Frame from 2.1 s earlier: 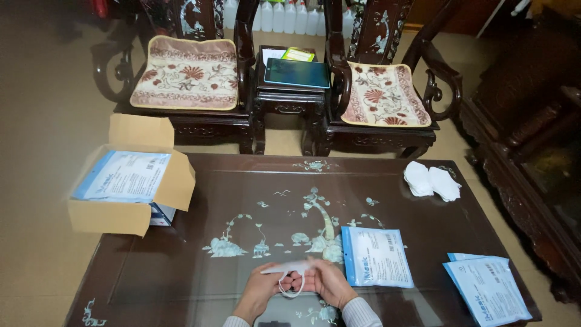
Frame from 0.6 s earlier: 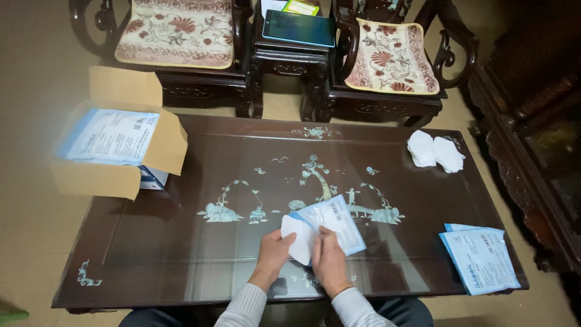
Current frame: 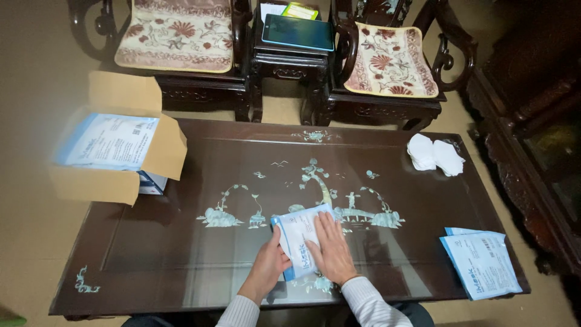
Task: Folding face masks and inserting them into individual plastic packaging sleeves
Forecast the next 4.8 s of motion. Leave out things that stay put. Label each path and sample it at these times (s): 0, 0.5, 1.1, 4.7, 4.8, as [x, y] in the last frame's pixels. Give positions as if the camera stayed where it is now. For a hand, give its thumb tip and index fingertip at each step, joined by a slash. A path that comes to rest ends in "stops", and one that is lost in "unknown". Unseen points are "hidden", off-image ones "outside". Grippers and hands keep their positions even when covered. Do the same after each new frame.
stack of white face masks: [421, 152] [421, 152] [421, 152] [407, 155] [399, 165]
left hand: [278, 226]/[296, 228] [310, 233]/[310, 231] [302, 232]/[305, 229] unknown
right hand: [307, 242]/[316, 215] [312, 242]/[319, 214] [311, 241]/[315, 217] [399, 167]/[402, 176] [401, 167]/[415, 169]

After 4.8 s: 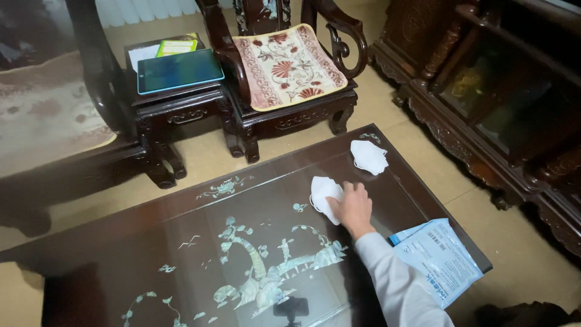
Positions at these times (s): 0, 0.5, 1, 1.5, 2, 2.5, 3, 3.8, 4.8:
stack of white face masks: [326, 197] [284, 253] outside outside outside stops
blue and white plastic sleeve: [439, 261] [439, 261] [439, 261] [439, 261] [439, 261] [439, 261] [439, 261] [439, 261] [318, 280]
right hand: [329, 198]/[345, 192] [285, 255]/[286, 247] outside/[244, 309] [285, 320]/[301, 284] [286, 320]/[303, 285] outside outside outside/[243, 316] [316, 314]/[312, 311]

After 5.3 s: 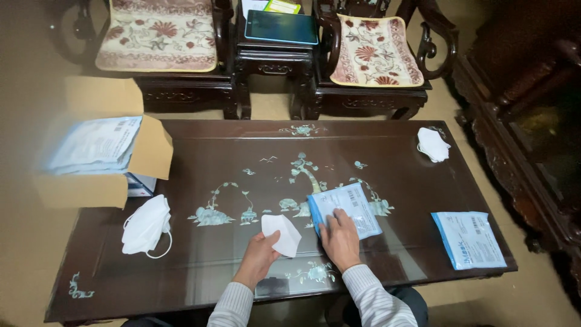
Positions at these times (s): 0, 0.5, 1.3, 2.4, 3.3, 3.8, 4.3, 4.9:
white folded face mask: [281, 234] [296, 239] hidden hidden hidden hidden hidden hidden
blue and white plastic sleeve: [345, 213] [328, 219] [301, 232] [303, 235] [364, 218] stops
white folded face mask: hidden hidden hidden hidden hidden [150, 219] [159, 214] [285, 224]
left hand: [279, 233]/[281, 230] [294, 237]/[299, 235] [298, 232]/[302, 226] [291, 236]/[292, 236] [240, 232]/[239, 227] [143, 232]/[122, 225] [149, 229]/[149, 225] [276, 230]/[277, 230]
right hand: [321, 226]/[328, 220] [316, 237]/[317, 233] [307, 232]/[314, 211] [297, 240]/[299, 217] [352, 221]/[357, 205] [352, 218]/[357, 205] [360, 219]/[375, 204] [287, 222]/[284, 226]

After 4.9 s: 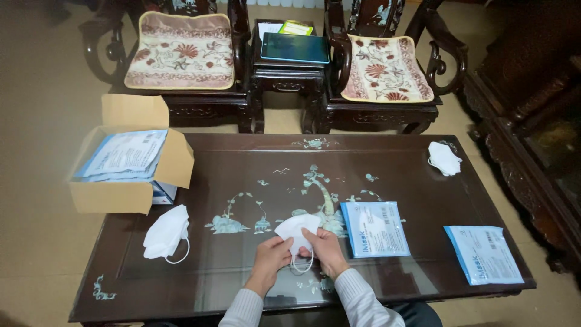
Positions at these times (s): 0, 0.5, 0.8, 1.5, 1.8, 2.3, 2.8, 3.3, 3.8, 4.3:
blue and white plastic sleeve: [375, 229] [375, 229] [375, 229] [375, 229] [375, 229] [376, 228] [335, 232] [333, 234] [324, 243] [321, 240]
white folded face mask: [299, 232] [291, 228] [292, 231] [291, 241] [290, 240] [295, 244] [306, 251] [304, 251] hidden hidden
left hand: [291, 237]/[291, 237] [289, 237]/[290, 239] [291, 242]/[293, 239] [262, 224]/[289, 222] [288, 235]/[291, 234] [292, 238]/[295, 236] [305, 247]/[310, 248] [301, 243]/[305, 250] [296, 239]/[300, 247] [315, 237]/[318, 233]
right hand: [301, 230]/[298, 233] [299, 239]/[298, 239] [301, 239]/[298, 240] [303, 237]/[305, 232] [326, 227]/[330, 221] [350, 234]/[359, 230] [327, 250]/[325, 245] [315, 251]/[319, 247] [314, 253]/[314, 257] [325, 243]/[332, 222]

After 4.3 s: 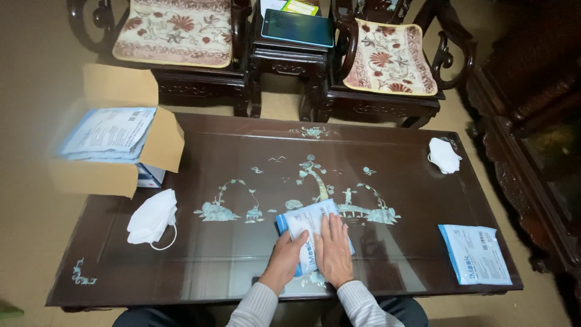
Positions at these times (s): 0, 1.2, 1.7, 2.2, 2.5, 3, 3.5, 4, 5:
blue and white plastic sleeve: [313, 235] [313, 235] [361, 227] [367, 227] stops
white folded face mask: hidden hidden hidden hidden [156, 212] [156, 212] [233, 220] [282, 221] [279, 221]
left hand: [306, 232]/[310, 227] [299, 232]/[295, 243] [269, 234]/[269, 231] [175, 218]/[174, 214] [148, 225]/[131, 216] [146, 227]/[134, 214] [217, 225]/[213, 223] [277, 228]/[279, 229] [279, 237]/[282, 232]
right hand: [317, 237]/[325, 216] [306, 242]/[313, 220] [349, 229]/[356, 213] [357, 228]/[365, 212] [356, 228]/[366, 212] [354, 230]/[364, 214] [355, 229]/[377, 211] [290, 226]/[289, 230] [291, 232]/[288, 232]

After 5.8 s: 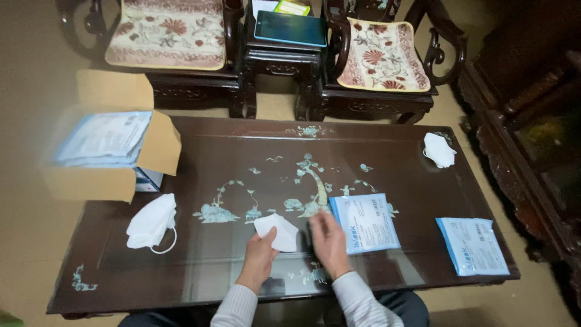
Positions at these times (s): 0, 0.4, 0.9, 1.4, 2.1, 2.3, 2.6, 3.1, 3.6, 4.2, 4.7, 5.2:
blue and white plastic sleeve: [365, 223] [366, 224] [329, 223] [310, 234] [311, 233] [310, 234] [309, 233] [309, 235] [323, 231] [364, 223] stops
white folded face mask: [277, 233] [279, 236] [297, 243] [284, 239] hidden hidden hidden hidden hidden hidden hidden hidden
left hand: [275, 229]/[277, 227] [277, 232]/[278, 228] [294, 239]/[298, 239] [276, 224]/[288, 231] [305, 233]/[304, 230] [301, 233]/[296, 242] [300, 232]/[302, 230] [294, 233]/[297, 233] [261, 237]/[257, 230] [265, 237]/[264, 232] stops
right hand: [313, 222]/[315, 216] [340, 230]/[349, 222] [317, 237]/[317, 238] [299, 241]/[303, 233] [311, 236]/[316, 213] [310, 236]/[314, 213] [309, 237]/[313, 214] [304, 239]/[307, 216] [311, 234]/[321, 213] [353, 225]/[361, 208] [433, 198]/[444, 185] [460, 180]/[467, 168]

